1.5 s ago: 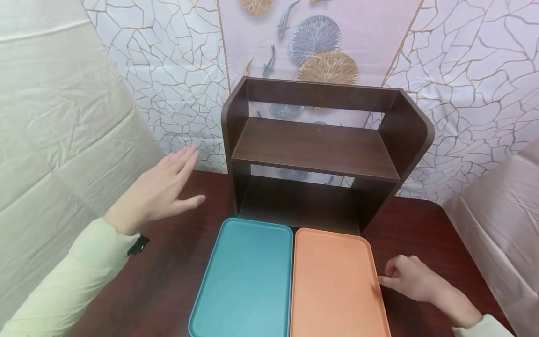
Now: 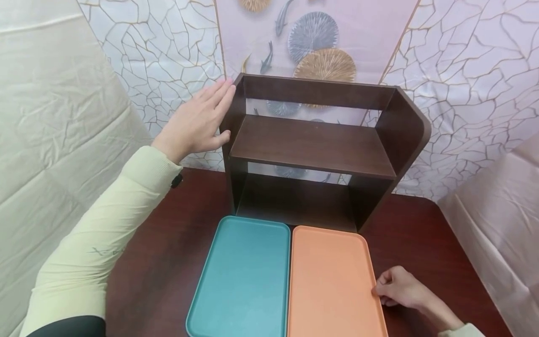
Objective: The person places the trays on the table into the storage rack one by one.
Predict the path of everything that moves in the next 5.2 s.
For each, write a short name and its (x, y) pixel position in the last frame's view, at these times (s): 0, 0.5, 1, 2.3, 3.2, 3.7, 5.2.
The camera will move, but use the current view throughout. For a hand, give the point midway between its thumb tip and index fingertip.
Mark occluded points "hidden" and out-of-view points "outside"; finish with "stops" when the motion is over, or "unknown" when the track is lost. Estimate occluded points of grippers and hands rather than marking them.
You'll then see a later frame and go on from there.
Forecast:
orange tray: (333, 279) (334, 279) (335, 279) (326, 255) (308, 197) (295, 162) (278, 145)
right hand: (380, 291) (379, 289) (379, 289) (379, 253) (358, 193) (342, 159) (321, 147)

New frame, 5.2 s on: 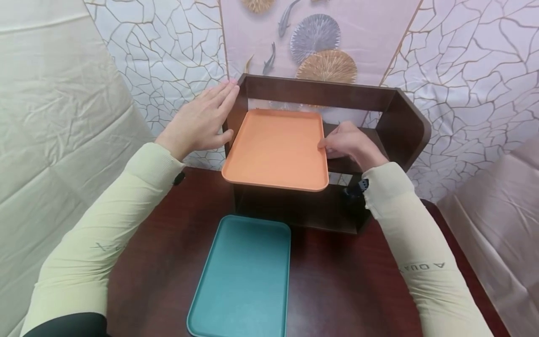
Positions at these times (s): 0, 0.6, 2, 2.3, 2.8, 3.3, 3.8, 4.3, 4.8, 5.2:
left hand: (240, 110) (241, 110) (242, 110) (231, 108) (195, 168) (204, 237) (213, 263) (213, 263) (213, 262) (219, 260)
right hand: (322, 148) (324, 150) (413, 127) unknown

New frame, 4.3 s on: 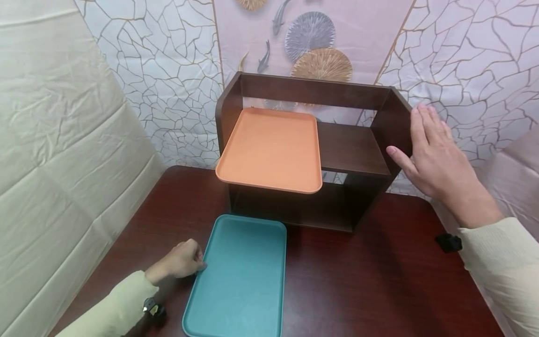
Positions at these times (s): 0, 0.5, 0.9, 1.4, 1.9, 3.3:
teal tray: (243, 272) (243, 272) (248, 271) (269, 261) (292, 235) (316, 214)
left hand: (208, 263) (208, 262) (214, 260) (238, 246) (261, 226) (289, 205)

